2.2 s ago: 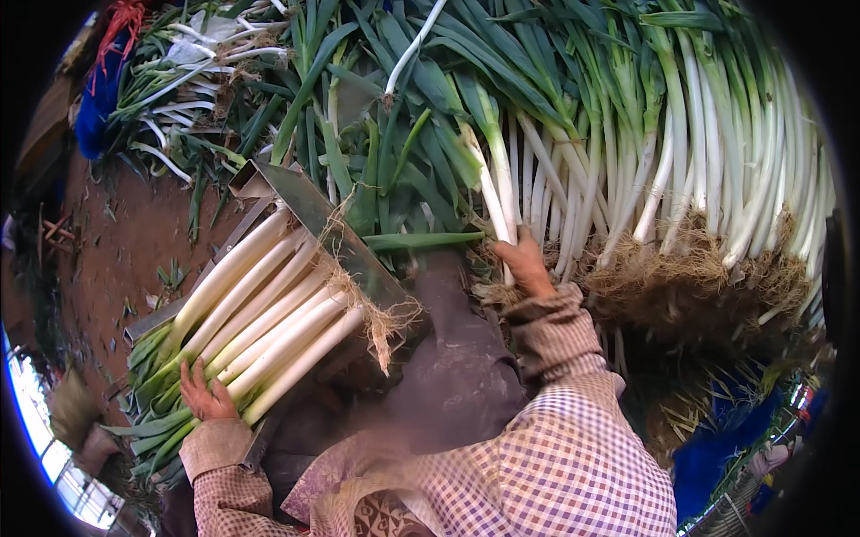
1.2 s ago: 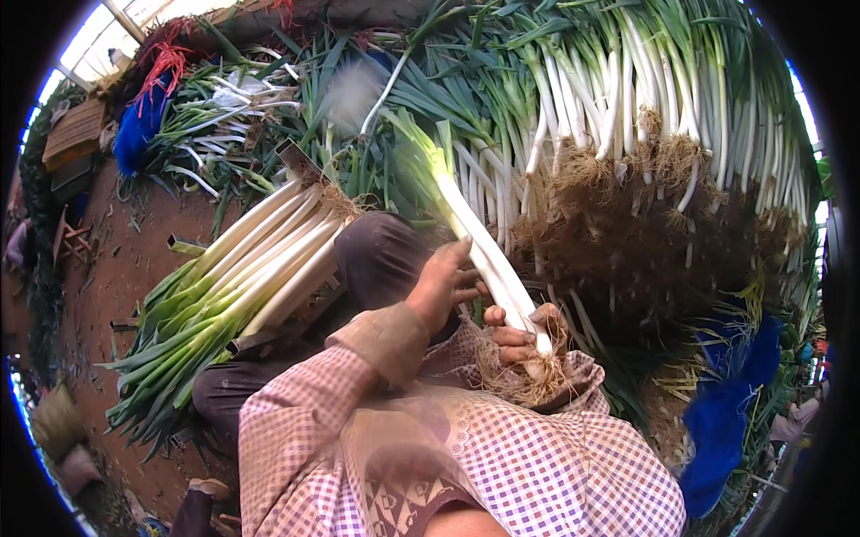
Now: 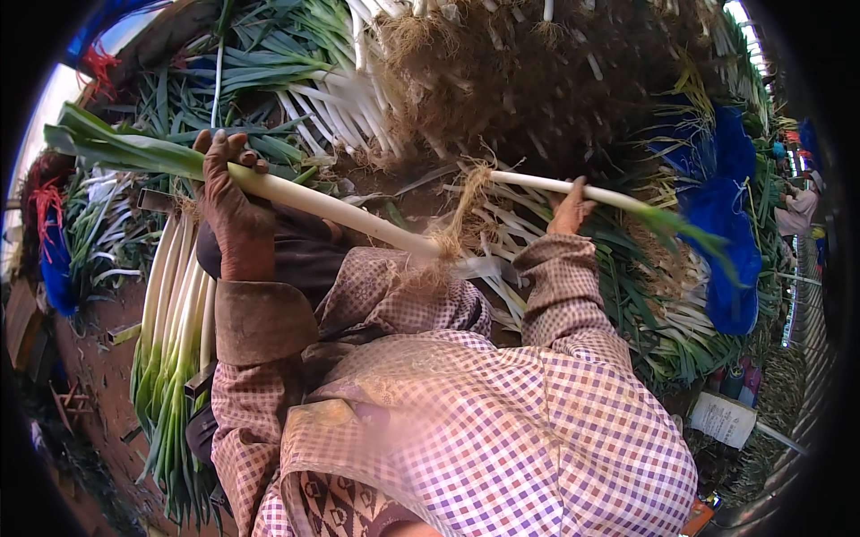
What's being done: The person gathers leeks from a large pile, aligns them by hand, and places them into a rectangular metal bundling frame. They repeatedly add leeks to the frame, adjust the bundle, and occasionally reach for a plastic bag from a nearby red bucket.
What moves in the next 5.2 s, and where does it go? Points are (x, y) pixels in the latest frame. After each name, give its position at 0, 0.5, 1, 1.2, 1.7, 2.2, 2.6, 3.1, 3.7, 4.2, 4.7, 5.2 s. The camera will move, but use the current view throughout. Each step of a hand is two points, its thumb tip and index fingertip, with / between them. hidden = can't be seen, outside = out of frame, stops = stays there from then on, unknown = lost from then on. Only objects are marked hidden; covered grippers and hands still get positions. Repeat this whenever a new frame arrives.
thick leek: (255, 181) (107, 275) (190, 363) (200, 352) (205, 348) (186, 326) stops
thin leek: hidden hidden hidden hidden (268, 104) (268, 104) (302, 108) (296, 124) (307, 127) (382, 116) (575, 185) hidden
left hand: (222, 136)/(209, 133) (72, 252)/(69, 261) (173, 427)/(174, 426) (158, 376)/(144, 372) (173, 376)/(171, 380) (165, 371)/(164, 376) (164, 381)/(163, 384) (163, 385)/(162, 389) (167, 382)/(164, 386) (163, 363)/(162, 366) (163, 355)/(161, 357) (163, 367)/(162, 370)
right hand: (583, 180)/(586, 186) (246, 239)/(217, 213) (195, 253)/(191, 252) (213, 249)/(201, 247) (192, 274)/(190, 250) (295, 136)/(298, 136) (329, 155)/(337, 147) (319, 176)/(331, 172) (283, 121)/(289, 128) (361, 127)/(361, 118) (564, 183)/(589, 189) (391, 7)/outside

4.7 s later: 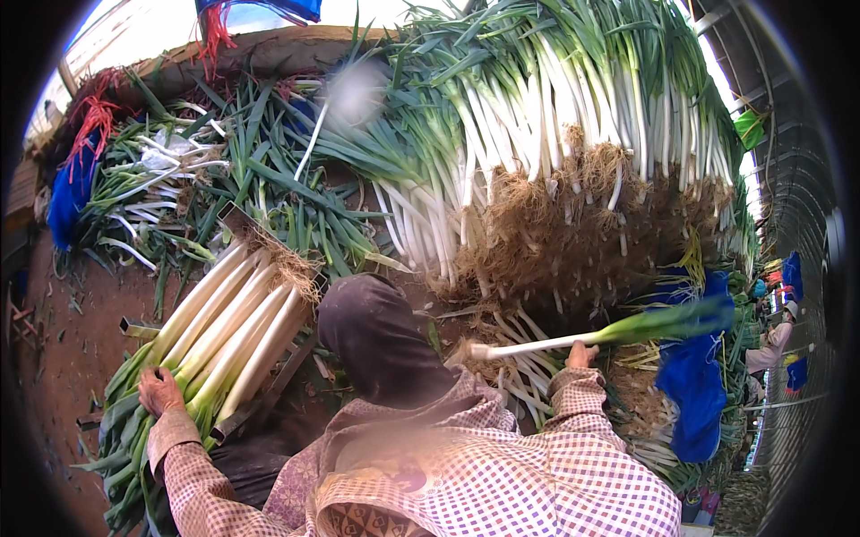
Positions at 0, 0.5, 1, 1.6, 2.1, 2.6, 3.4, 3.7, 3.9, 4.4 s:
long leek with broad leaves: hidden (484, 117) (459, 129) (294, 238) (249, 304) (249, 352) (103, 488) (142, 373) (191, 340) (200, 364)
left hand: (158, 370)/(154, 370) (155, 383)/(152, 384) (156, 380)/(153, 381) (239, 266)/(255, 267) (151, 307)/(184, 276) (129, 428)/(155, 364) unknown
right hand: (578, 337)/(595, 343) (500, 157)/(511, 152) (458, 190)/(470, 178) (408, 418)/(397, 391) (311, 376)/(293, 333) (295, 373)/(292, 378) (430, 295)/(428, 285) (357, 326)/(347, 316) (279, 360)/(273, 345) (243, 304)/(247, 292)

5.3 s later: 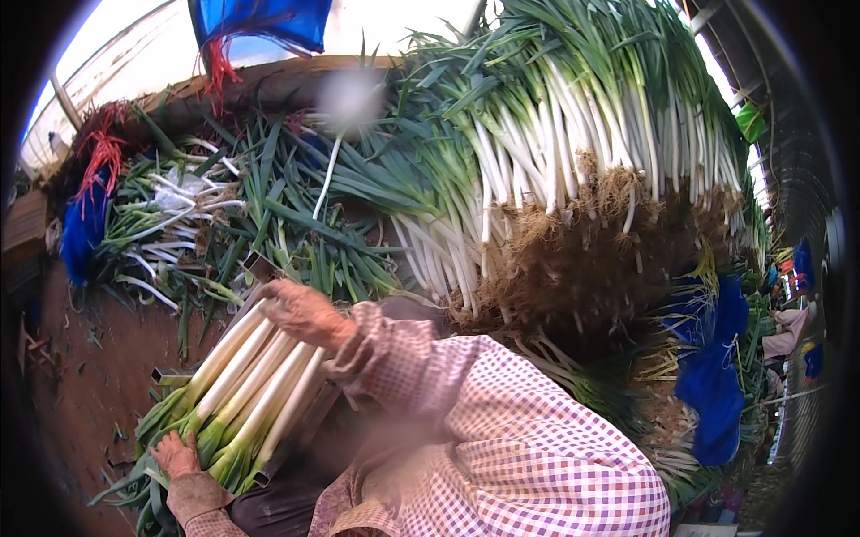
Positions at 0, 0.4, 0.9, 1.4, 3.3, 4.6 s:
long leek with drooping leaves: hidden (549, 131) (549, 126) (433, 240) outside outside
left hand: (190, 433)/(174, 436) (192, 453)/(169, 435) (185, 408)/(170, 391) (423, 247)/(410, 240) outside/(210, 532) unknown
right hand: (261, 308)/(262, 296) (541, 179)/(559, 177) (541, 179)/(543, 184) (452, 399)/(445, 365) (284, 530)/(271, 524) (345, 459)/(341, 448)

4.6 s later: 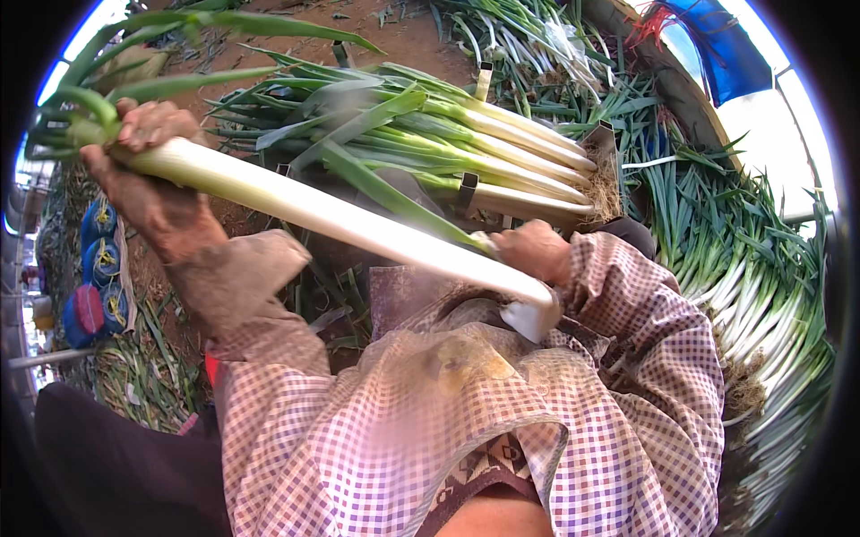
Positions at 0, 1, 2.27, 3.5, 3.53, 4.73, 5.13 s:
long leek with drooping leaves: (228, 177) (450, 89) (454, 133) (456, 128) (454, 128) (441, 120) (441, 120)
thick white leek: hidden hidden hidden hidden hidden (750, 269) (726, 195)
long outer leek leaf: (410, 211) (478, 271) hidden hidden hidden hidden hidden
left hand: (89, 148)/(123, 114) (377, 69)/(405, 73) (435, 118)/(419, 108) (429, 125)/(422, 103) (430, 126)/(422, 104) (412, 122)/(414, 102) (397, 134)/(407, 107)
right hand: (502, 260)/(508, 253) (550, 130)/(556, 109) (535, 155)/(542, 153) (524, 145)/(531, 137) (523, 145)/(531, 136) (725, 313)/(725, 321) (694, 220)/(693, 224)

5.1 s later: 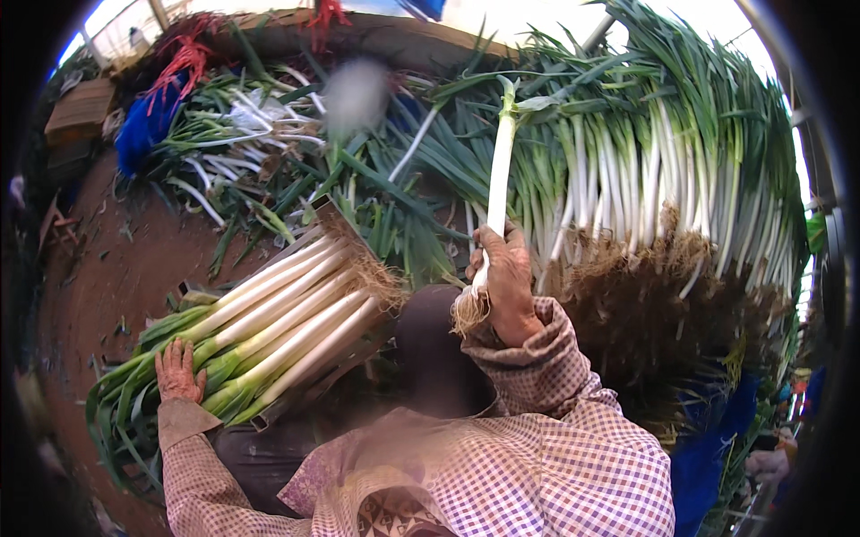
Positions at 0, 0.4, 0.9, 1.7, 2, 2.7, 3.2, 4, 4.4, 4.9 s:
thick white leek: (504, 148) (154, 276) (242, 353) (249, 351) stops
large leek with branching leaves: hidden hidden hidden hidden hidden hidden (482, 206) (498, 234) (462, 240) (446, 238)
left hand: (201, 375)/(187, 344) (148, 443)/(123, 406) (218, 448)/(205, 431) (121, 467)/(117, 460) (85, 457)/(81, 451) (242, 342)/(223, 310) (217, 338)/(199, 314) (210, 352)/(195, 329) (207, 352)/(193, 328) (214, 344)/(201, 319)
right hand: (484, 227)/(489, 221) (323, 399)/(293, 350) (338, 283)/(326, 278) (358, 285)/(330, 278) (357, 290)/(330, 281) (315, 300)/(307, 292) (478, 264)/(489, 257) (507, 241)/(509, 217) (459, 254)/(468, 240) (444, 264)/(447, 255)

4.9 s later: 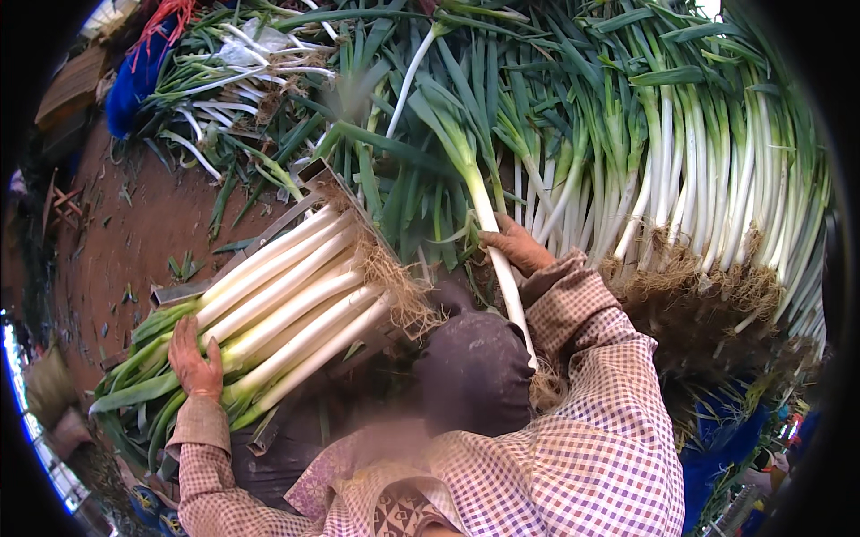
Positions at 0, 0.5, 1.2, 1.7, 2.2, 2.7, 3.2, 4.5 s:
large leek with branching leaves: (480, 199) (521, 294) (174, 448) (190, 317) (194, 312) (201, 310) (193, 325) (189, 356)
left hand: (209, 342)/(190, 318) (230, 327)/(194, 292) (132, 480)/(119, 466) (182, 361)/(151, 330) (190, 338)/(168, 313) (195, 335)/(176, 309) (166, 348)/(165, 349) (175, 379)/(159, 357)
right hand: (477, 234)/(480, 218) (536, 406)/(536, 334) (272, 421)/(225, 401) (268, 262)/(236, 260) (273, 257)/(244, 247) (273, 256)/(268, 224) (280, 260)/(272, 239) (241, 327)/(224, 310)

